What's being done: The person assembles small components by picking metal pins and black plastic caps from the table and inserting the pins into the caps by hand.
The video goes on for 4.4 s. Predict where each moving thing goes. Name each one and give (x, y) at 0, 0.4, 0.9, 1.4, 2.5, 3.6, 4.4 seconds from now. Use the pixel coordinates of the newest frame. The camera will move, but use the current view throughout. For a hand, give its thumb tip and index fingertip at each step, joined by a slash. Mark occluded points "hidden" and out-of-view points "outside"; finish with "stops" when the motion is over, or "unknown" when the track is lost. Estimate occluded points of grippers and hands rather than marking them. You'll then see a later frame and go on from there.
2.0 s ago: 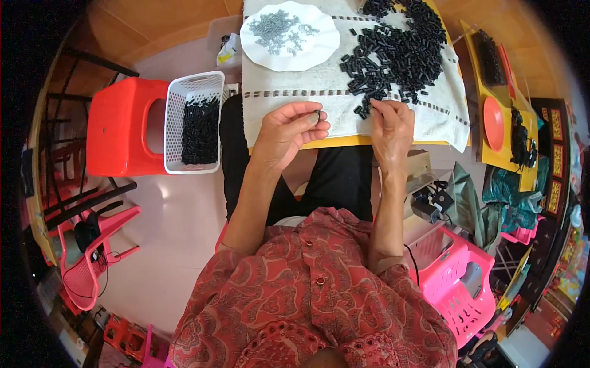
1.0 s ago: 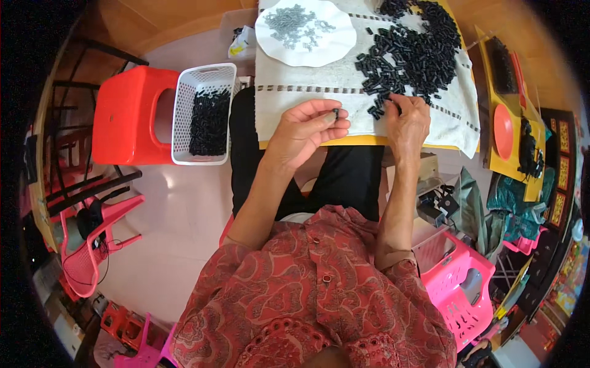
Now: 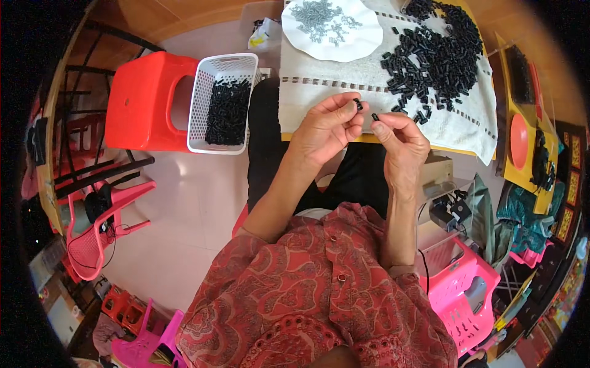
black plastic cap: (358, 104) (363, 108) (364, 110) (365, 111) (366, 118) (365, 118) hidden
left hand: (349, 105)/(355, 96) (351, 108)/(359, 97) (354, 112)/(361, 100) (355, 114)/(361, 102) (358, 116)/(364, 108) (363, 131)/(368, 109) (278, 84)/(277, 70)
right hand: (375, 124)/(380, 117) (370, 122)/(373, 117) (369, 124)/(374, 119) (368, 125)/(374, 122) (362, 129)/(376, 117) (361, 127)/(373, 122) (341, 123)/(343, 111)

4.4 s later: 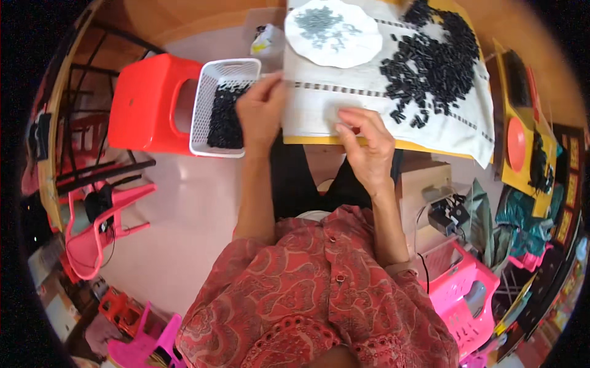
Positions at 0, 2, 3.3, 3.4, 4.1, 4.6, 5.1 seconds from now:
black plastic cap: hidden hidden hidden hidden hidden (380, 103) (353, 100)
black plastic cap: hidden hidden hidden hidden hidden (399, 102) (378, 102)
left hand: (283, 88)/(282, 75) (322, 100)/(322, 93) (346, 109)/(347, 101) (362, 114)/(365, 107) (391, 124)/(393, 118) (378, 107)/(379, 101) (345, 99)/(355, 92)
right hand: (343, 126)/(345, 116) (411, 114)/(413, 106) (418, 102)/(421, 101) (421, 105)/(423, 106) (412, 110)/(416, 108) (401, 108)/(406, 103) (383, 109)/(384, 104)

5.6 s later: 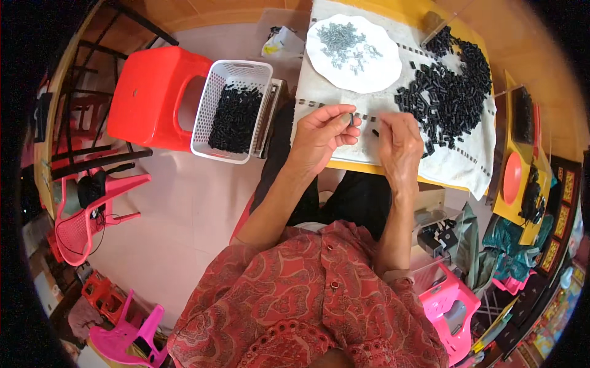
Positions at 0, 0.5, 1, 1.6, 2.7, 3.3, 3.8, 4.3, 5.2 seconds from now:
black plastic cap: (351, 119) (347, 115) (334, 108) (328, 105) (350, 113) (364, 125) (365, 133) (342, 150) (355, 130)
left hand: (344, 117)/(352, 107) (339, 113)/(347, 105) (327, 107)/(334, 98) (322, 103)/(329, 95) (344, 120)/(350, 102) (356, 130)/(365, 117) (356, 134)/(367, 125) (338, 149)/(347, 142) (345, 125)/(358, 117)
right hand: (387, 126)/(383, 116) (370, 75)/(361, 64) (369, 90)/(355, 76) (388, 109)/(383, 102) (354, 110)/(361, 105) (375, 132)/(376, 129) (374, 139)/(376, 134) (349, 156)/(351, 157) (381, 139)/(381, 129)

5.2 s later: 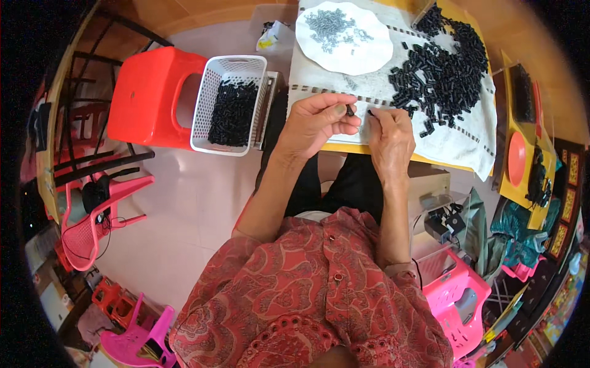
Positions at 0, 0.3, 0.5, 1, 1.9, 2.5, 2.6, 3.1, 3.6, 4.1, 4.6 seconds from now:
black plastic cap: (349, 110) (350, 109) (350, 106) (355, 108) (357, 110) (356, 111) (356, 112) (357, 113) (358, 111) (358, 113) (361, 118)
black plastic cap: (371, 112) (372, 113) (370, 116) (364, 117) (361, 115) (359, 115) (359, 115) (360, 116) (360, 114) (360, 116) (362, 120)
left hand: (339, 107)/(351, 98) (342, 110)/(352, 95) (342, 110)/(352, 95) (345, 111)/(354, 95) (348, 113)/(356, 98) (346, 114)/(353, 100) (346, 115)/(353, 100) (350, 116)/(357, 103) (349, 113)/(356, 100) (350, 116)/(357, 103) (352, 118)/(360, 103)
right hand: (378, 120)/(377, 110) (379, 120)/(378, 111) (373, 124)/(377, 117) (364, 126)/(374, 117) (363, 123)/(369, 120) (358, 126)/(365, 125) stops

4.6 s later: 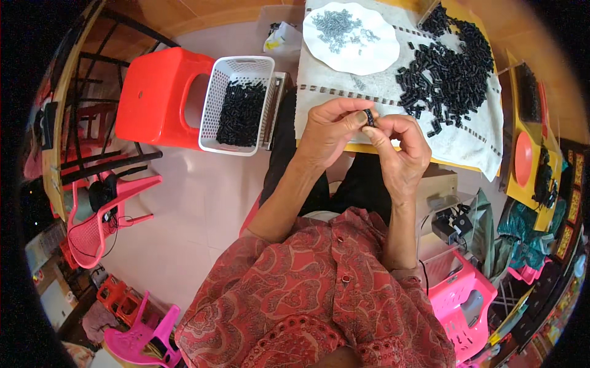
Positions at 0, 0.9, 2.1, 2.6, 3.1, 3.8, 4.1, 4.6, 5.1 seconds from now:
left hand: (361, 117)/(369, 103) (363, 124)/(372, 102) (343, 103)/(350, 91) (254, 95)/(248, 100) (378, 135)/(374, 130) (374, 132)/(372, 126) (369, 115)/(366, 109) (361, 88)/(357, 86) (358, 88)/(356, 87)
right hand: (370, 129)/(381, 124) (366, 132)/(378, 113) (372, 146)/(378, 127) (375, 273)/(368, 268) (380, 347)/(372, 341) outside outside (391, 357)/(370, 338) (412, 136)/(413, 132)

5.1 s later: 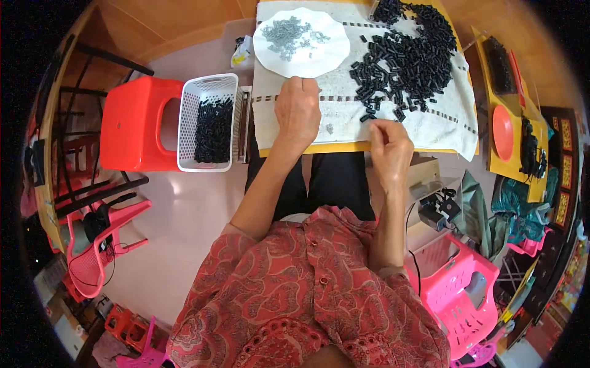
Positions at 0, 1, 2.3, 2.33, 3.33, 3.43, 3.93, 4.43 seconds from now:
left hand: (315, 91)/(312, 90) (329, 111)/(331, 104) (307, 110)/(313, 93) (309, 110)/(315, 94) (313, 112)/(320, 99) stops
right hand: (374, 128)/(375, 124) (367, 109)/(371, 106) (335, 110)/(337, 106) (335, 110)/(338, 106) (338, 119)/(339, 120) (338, 118)/(339, 119) (342, 115)/(341, 116) (331, 117)/(333, 119)

